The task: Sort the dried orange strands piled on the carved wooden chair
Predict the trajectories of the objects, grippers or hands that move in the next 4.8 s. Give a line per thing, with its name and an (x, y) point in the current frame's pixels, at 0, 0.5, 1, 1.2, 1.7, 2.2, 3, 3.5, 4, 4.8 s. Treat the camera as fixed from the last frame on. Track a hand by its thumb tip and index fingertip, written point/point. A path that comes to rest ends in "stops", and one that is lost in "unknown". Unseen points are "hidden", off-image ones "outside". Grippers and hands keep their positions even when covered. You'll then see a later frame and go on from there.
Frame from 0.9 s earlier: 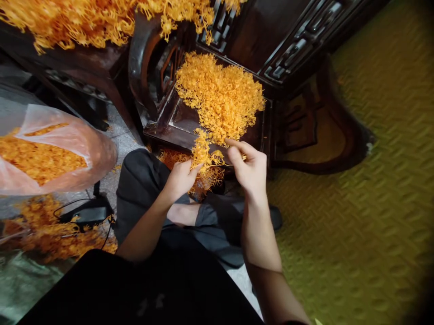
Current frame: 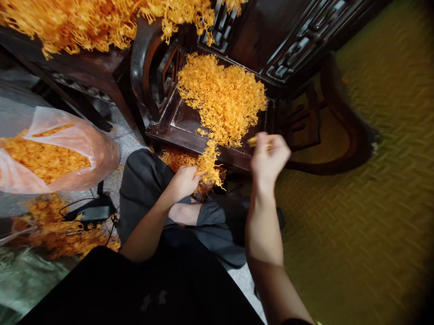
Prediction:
handful of orange florets: (256, 142) (253, 151) (249, 162) (247, 168) (253, 150) (257, 136) (249, 141) hidden hidden hidden
left hand: (200, 170)/(197, 177) (199, 165)/(198, 171) (198, 165)/(198, 170) (194, 168)/(194, 172) (212, 172)/(201, 179) (214, 188)/(198, 185) (214, 186)/(204, 185) (215, 190)/(203, 186) (210, 175)/(201, 185) (210, 179)/(199, 189)
right hand: (257, 134)/(250, 142) (213, 175)/(217, 154) (208, 178)/(214, 162) (256, 159)/(249, 167) (244, 131)/(227, 135) (265, 118)/(251, 136) (248, 122)/(242, 132) (226, 143)/(229, 152) unknown

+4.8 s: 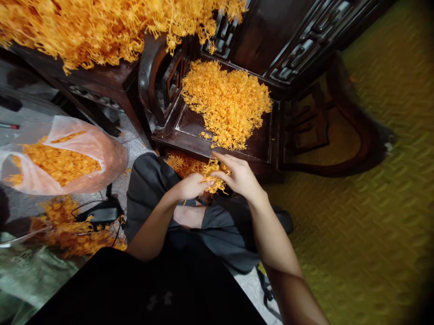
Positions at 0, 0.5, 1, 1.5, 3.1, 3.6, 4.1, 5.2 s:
orange branched sprig: (214, 178) (212, 175) (213, 175) (213, 179) (216, 173) (219, 175) (218, 177) (219, 186)
handful of orange florets: hidden (254, 159) (275, 147) hidden (242, 160) (257, 162) (256, 153) (265, 129)
left hand: (213, 182)/(203, 192) (210, 180)/(200, 188) (212, 181)/(199, 190) (212, 182)/(200, 191) (220, 188)/(205, 186) (223, 184)/(209, 185) (218, 190)/(214, 185) (223, 197)/(211, 196)
right hand: (211, 175)/(209, 159) (250, 145)/(245, 146) (263, 137)/(253, 144) (280, 135)/(263, 141) (237, 152)/(231, 154) (236, 153)/(238, 160) (241, 152)/(251, 154) (257, 112)/(259, 123)

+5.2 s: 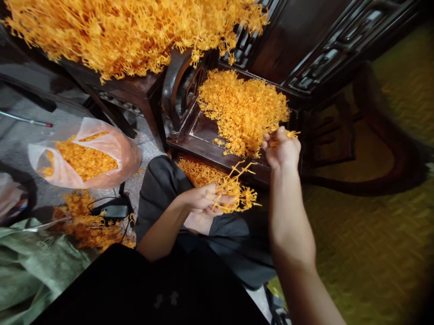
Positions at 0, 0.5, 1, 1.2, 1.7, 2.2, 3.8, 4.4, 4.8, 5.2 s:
orange branched sprig: (233, 192) (224, 178) (228, 179) (233, 185) (236, 191) (227, 178) (230, 189) (231, 185) (227, 179) (228, 183)
handful of orange florets: hidden hidden hidden hidden (253, 188) hidden hidden hidden (258, 172) (261, 164)
left hand: (237, 204)/(223, 202) (229, 187)/(214, 190) (234, 192)/(223, 189) (241, 191)/(227, 193) (246, 203)/(231, 201) (238, 184)/(221, 190) (232, 200)/(221, 200) (240, 199)/(220, 203) (233, 190)/(212, 195) (238, 189)/(221, 195)
right hand: (276, 120)/(278, 131) (273, 86)/(280, 87) (249, 163)/(234, 161) (239, 177)/(230, 172) (246, 180)/(247, 179) (263, 168)/(254, 163) (244, 173)/(227, 173) (240, 160)/(244, 170) (266, 162)/(263, 168) (254, 165)/(246, 164)

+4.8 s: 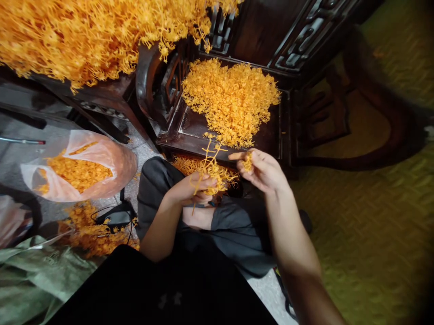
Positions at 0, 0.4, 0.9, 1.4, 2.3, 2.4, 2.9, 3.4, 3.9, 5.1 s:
orange branched sprig: (215, 174) (218, 177) (213, 176) (217, 182) (211, 173) (208, 169) (205, 165) (202, 157) (189, 158) (174, 152)
handful of orange florets: (248, 162) (250, 154) (252, 144) (266, 145) (295, 147) (264, 161) (235, 176) (245, 176) (235, 186) hidden
left hand: (220, 185)/(203, 192) (228, 183)/(213, 191) (219, 181)/(208, 189) (223, 187)/(216, 191) (212, 180)/(205, 193) (212, 175)/(210, 188) (212, 170)/(209, 183) (213, 159)/(211, 166) (195, 153)/(196, 162) (189, 160)/(189, 166)
right hand: (254, 152)/(253, 157) (240, 157)/(233, 156) (242, 137)/(245, 141) (223, 193)/(215, 174) (290, 141)/(291, 151) (258, 154)/(259, 154) (226, 171)/(228, 174) (229, 168)/(225, 165) (223, 182)/(230, 191) (293, 63)/(261, 90)

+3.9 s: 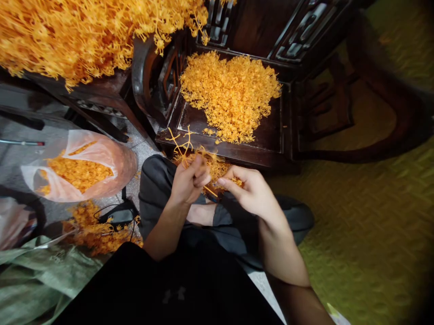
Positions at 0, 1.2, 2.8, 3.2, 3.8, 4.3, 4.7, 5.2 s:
orange branched sprig: (188, 155) (172, 150) hidden hidden hidden hidden hidden hidden
left hand: (194, 150)/(196, 159) (188, 157)/(188, 164) (218, 168)/(215, 165) (213, 147)/(211, 148) (205, 167)/(202, 159) outside outside outside
right hand: (223, 179)/(230, 187) (293, 54)/(260, 83) (294, 168)/(287, 166) (297, 168)/(290, 166) (285, 167)/(284, 166) (201, 54)/(198, 36) outside outside

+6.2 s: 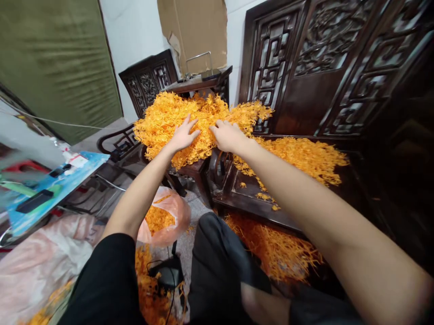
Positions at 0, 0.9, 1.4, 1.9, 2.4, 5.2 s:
long orange branched sprig: hidden (244, 121) (261, 127) (367, 154) outside hidden
small heap of orange florets: (293, 163) (293, 163) (293, 163) (293, 163) (293, 163) (302, 155)
left hand: (201, 131)/(198, 120) (196, 142)/(187, 125) (192, 143)/(186, 124) (189, 144)/(184, 126) (211, 138)/(195, 126) (336, 182)/(299, 161)
right hand: (215, 139)/(209, 129) (250, 123)/(253, 124) (285, 124)/(287, 125) unknown

